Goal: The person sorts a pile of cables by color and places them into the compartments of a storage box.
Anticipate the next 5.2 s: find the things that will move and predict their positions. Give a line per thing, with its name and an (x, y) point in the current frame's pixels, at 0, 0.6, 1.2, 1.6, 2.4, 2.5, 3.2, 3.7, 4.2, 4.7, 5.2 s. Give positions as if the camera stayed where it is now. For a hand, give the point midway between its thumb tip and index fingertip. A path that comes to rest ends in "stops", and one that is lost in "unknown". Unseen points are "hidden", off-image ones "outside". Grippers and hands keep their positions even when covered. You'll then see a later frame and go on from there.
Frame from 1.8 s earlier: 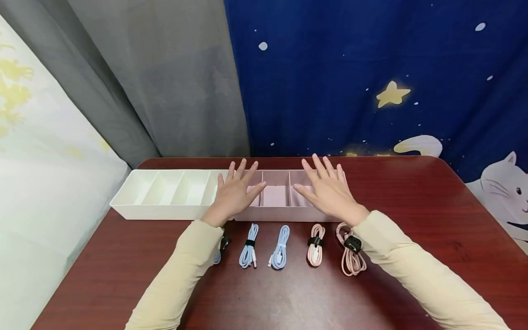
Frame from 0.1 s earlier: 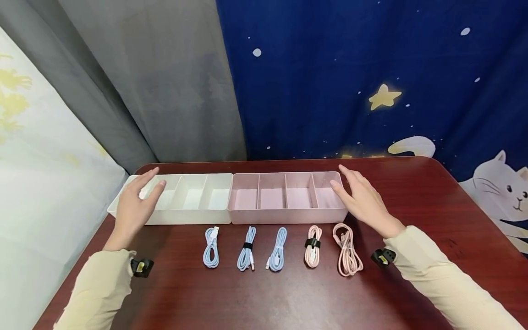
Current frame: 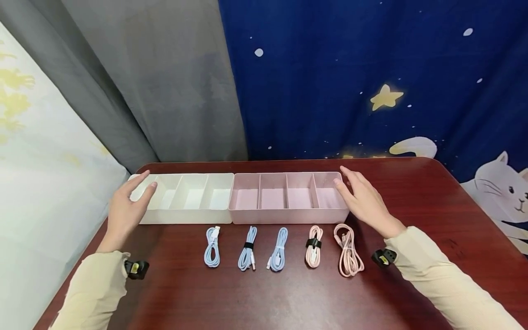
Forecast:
white compartment storage box: (172, 198) (172, 198) (172, 198) (173, 199) (173, 199) (173, 199) (173, 199) (173, 198) (174, 198) (178, 199) (194, 198)
pink compartment storage box: (288, 198) (288, 198) (288, 198) (288, 197) (288, 198) (288, 198) (288, 198) (288, 198) (289, 198) (293, 198) (307, 197)
left hand: (145, 178) (119, 187) (110, 192) (109, 195) (108, 198) (107, 198) (107, 198) (107, 200) (107, 199) (112, 199) (125, 199)
right hand: (334, 173) (337, 182) (340, 188) (341, 191) (341, 194) (340, 194) (341, 195) (341, 195) (341, 195) (346, 194) (360, 194)

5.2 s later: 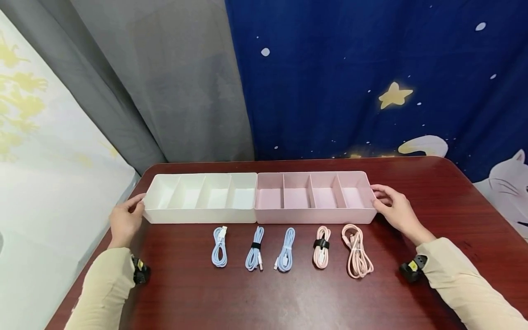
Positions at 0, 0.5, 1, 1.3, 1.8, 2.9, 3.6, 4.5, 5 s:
white compartment storage box: (201, 198) (211, 198) (222, 197) (228, 197) (236, 198) (242, 199) stops
pink compartment storage box: (314, 197) (325, 197) (336, 197) (342, 197) (351, 197) (358, 197) stops
left hand: (134, 198) (145, 198) (157, 198) (163, 198) (171, 199) (176, 201) stops
right hand: (368, 194) (379, 193) (392, 193) (397, 193) (405, 193) (413, 194) stops

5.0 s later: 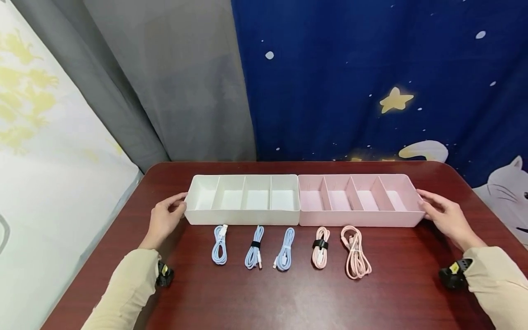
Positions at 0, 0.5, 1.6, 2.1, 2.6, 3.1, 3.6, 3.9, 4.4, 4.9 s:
right hand: (415, 196) (421, 200) (378, 228) (364, 241) (356, 244) (353, 243) (349, 242) (349, 244) (351, 244) (354, 245)

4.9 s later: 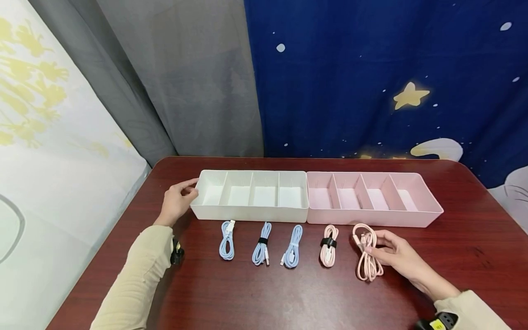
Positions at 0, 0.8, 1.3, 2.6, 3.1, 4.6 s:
large coiled pink cable: (367, 252) (367, 252) (366, 249) (359, 206) (352, 200) (353, 185)
right hand: (364, 245) (361, 244) (360, 240) (353, 198) (347, 193) (348, 176)

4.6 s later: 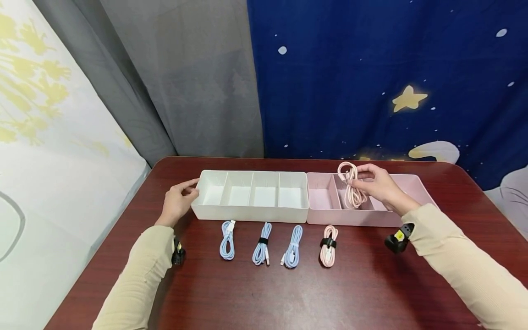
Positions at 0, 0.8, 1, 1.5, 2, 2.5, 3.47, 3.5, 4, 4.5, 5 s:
large coiled pink cable: (352, 186) (347, 190) (347, 190) (346, 191) (346, 191) (346, 195) stops
right hand: (347, 177) (344, 183) (344, 183) (343, 184) (342, 184) (342, 185) (344, 186) (344, 186) (348, 185) (350, 187) (351, 195)

